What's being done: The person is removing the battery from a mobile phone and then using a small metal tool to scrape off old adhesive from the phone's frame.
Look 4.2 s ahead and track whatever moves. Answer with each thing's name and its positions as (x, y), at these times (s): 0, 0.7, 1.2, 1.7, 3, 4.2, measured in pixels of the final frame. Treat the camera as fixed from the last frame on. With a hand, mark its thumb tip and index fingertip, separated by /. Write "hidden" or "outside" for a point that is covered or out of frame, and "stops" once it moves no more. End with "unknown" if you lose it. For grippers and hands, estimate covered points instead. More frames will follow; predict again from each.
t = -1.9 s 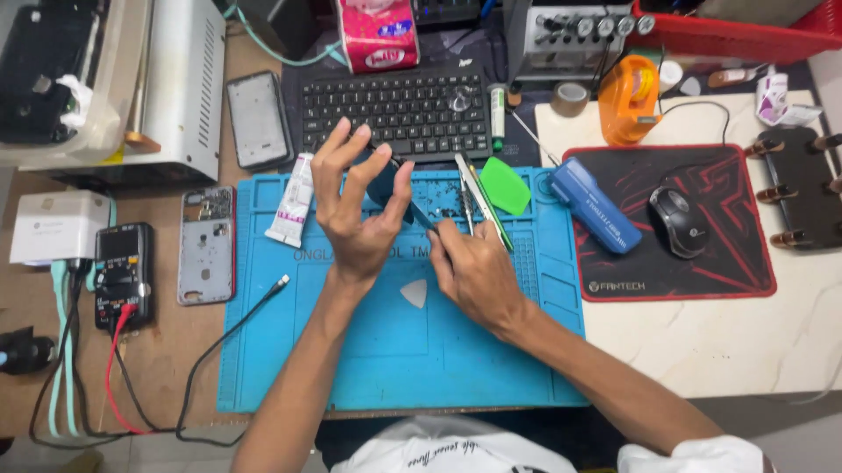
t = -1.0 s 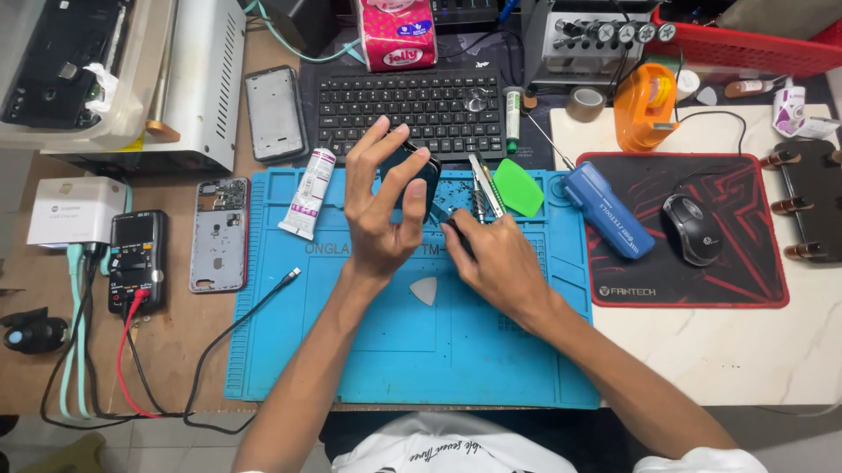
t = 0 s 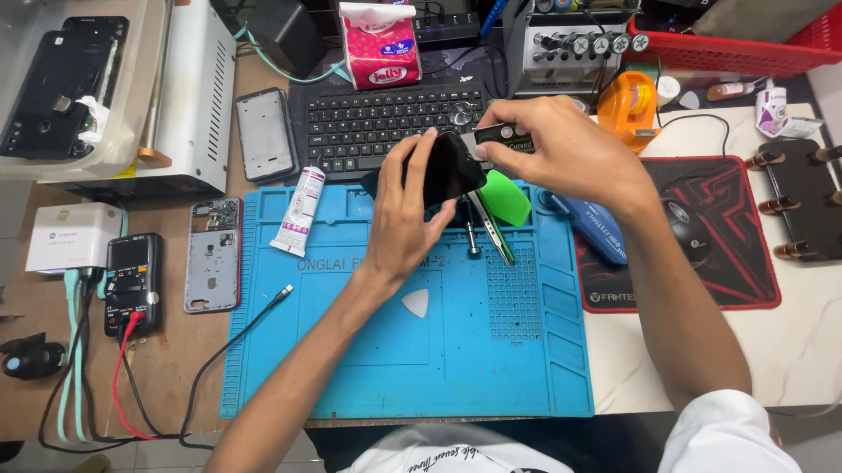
black smartphone: (441, 168) (407, 176) (403, 137) (381, 170) (404, 188) (346, 159)
black-handled flat metal pry tool: (495, 137) (486, 141) (479, 142) (442, 181) (434, 162) (416, 249)
left hand: (449, 193)/(430, 132) (423, 189)/(450, 151) (390, 174)/(348, 132) (370, 172)/(325, 129) (444, 202)/(371, 127) (349, 150)/(298, 123)
right hand: (488, 151)/(485, 146) (478, 152)/(476, 149) (458, 159)/(455, 149) (434, 190)/(429, 180) (424, 166)/(422, 158) (402, 191)/(383, 166)

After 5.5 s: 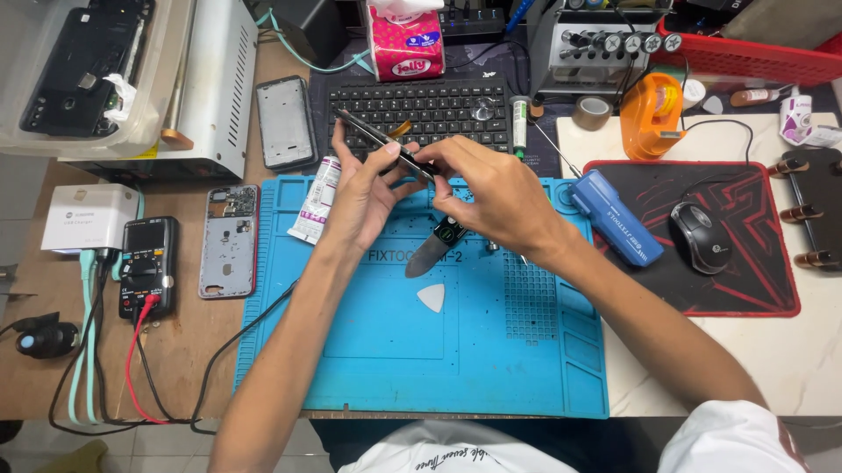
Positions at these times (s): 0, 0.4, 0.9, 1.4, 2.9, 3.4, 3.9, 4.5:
black smartphone: (388, 147) (399, 154) (411, 155) (419, 157) (419, 155) (422, 156) (424, 156) (413, 145)
left hand: (397, 151)/(336, 114) (418, 162)/(343, 108) (437, 178)/(353, 106) (442, 183)/(359, 98) (426, 166)/(368, 95) (426, 166)/(371, 91) (427, 170)/(373, 89) (422, 160)/(352, 78)
right hand: (440, 177)/(418, 157) (448, 188)/(434, 160) (427, 202)/(432, 161) (434, 206)/(437, 160) (436, 206)/(440, 155) (439, 208)/(440, 151) (443, 214)/(444, 153) (424, 205)/(433, 143)

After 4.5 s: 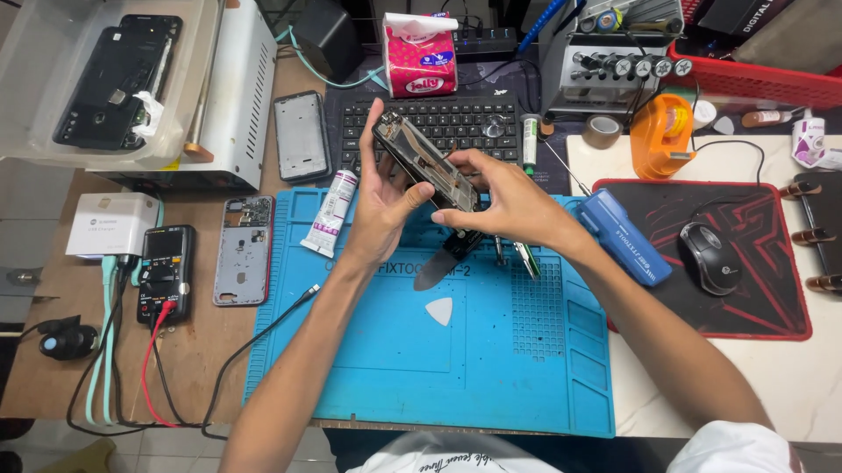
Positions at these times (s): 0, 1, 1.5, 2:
right hand: (436, 223)/(446, 162) (442, 206)/(455, 175) (442, 203)/(456, 169) (447, 198)/(453, 173)

